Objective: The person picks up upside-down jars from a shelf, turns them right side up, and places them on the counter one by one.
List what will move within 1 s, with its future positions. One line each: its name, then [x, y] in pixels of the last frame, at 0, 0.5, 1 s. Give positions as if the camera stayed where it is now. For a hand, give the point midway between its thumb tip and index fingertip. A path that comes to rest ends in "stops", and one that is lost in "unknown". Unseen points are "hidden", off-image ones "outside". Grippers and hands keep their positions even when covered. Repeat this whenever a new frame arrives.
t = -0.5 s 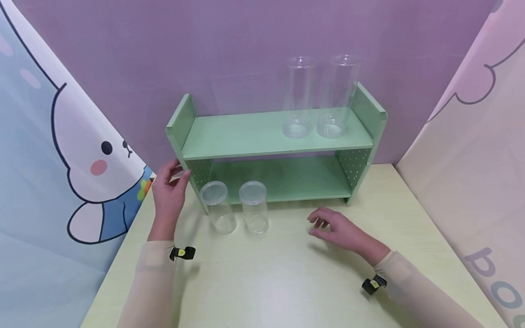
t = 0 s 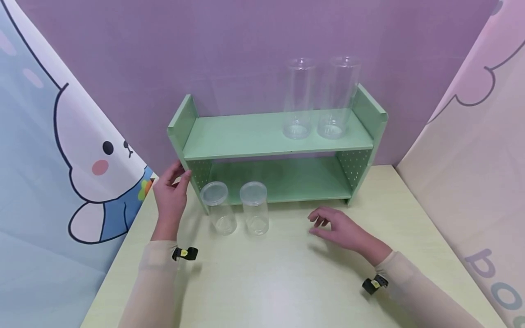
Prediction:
right hand: [308, 227] [312, 172] [304, 106]

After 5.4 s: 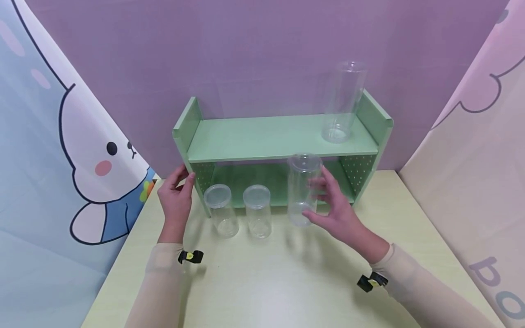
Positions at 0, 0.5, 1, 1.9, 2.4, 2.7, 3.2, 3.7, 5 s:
clear plastic jar with lid: [304, 190] [302, 192] [296, 198] [292, 203] [290, 204] [293, 203] [294, 204] [292, 197] [301, 193]
left hand: [188, 168] [181, 170] [254, 180] [286, 185] [285, 191] [279, 194] [270, 199] [258, 195] [269, 207]
right hand: [311, 190] [309, 193] [304, 202] [298, 209] [297, 211] [303, 208] [307, 207] [319, 201] [335, 176]

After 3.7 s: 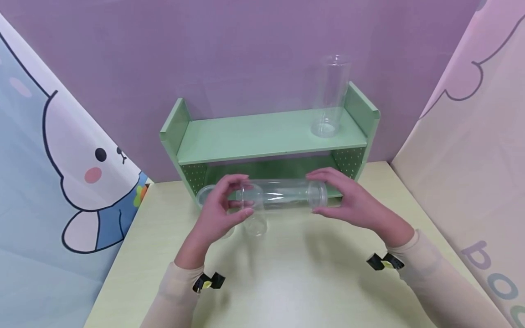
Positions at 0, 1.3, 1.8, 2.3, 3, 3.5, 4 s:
clear plastic jar with lid: [283, 194] [292, 190] [298, 201] [302, 208] stops
left hand: [249, 194] [261, 205] [280, 221] [288, 229] [275, 222] [220, 192] [186, 179]
right hand: [310, 197] [325, 171] [319, 171] [306, 182] [304, 187] stops

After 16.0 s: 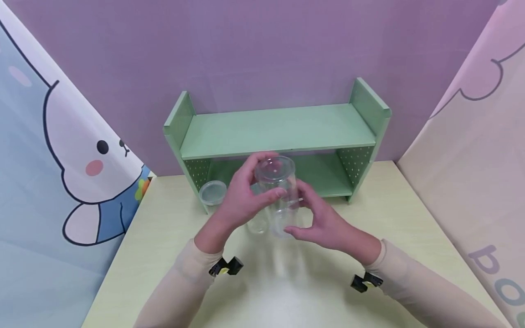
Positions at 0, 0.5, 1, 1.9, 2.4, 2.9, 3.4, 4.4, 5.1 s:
clear plastic jar with lid: [280, 196] [280, 194] [288, 198] [285, 204] [276, 198] [278, 198] [288, 202] [301, 212] [322, 207]
left hand: [280, 171] [264, 180] [255, 190] [249, 206] [243, 203] [245, 205] [259, 219] [279, 232] [265, 229]
right hand: [284, 205] [292, 205] [302, 203] [303, 202] [312, 196] [313, 192] [315, 185] [309, 189] [325, 188]

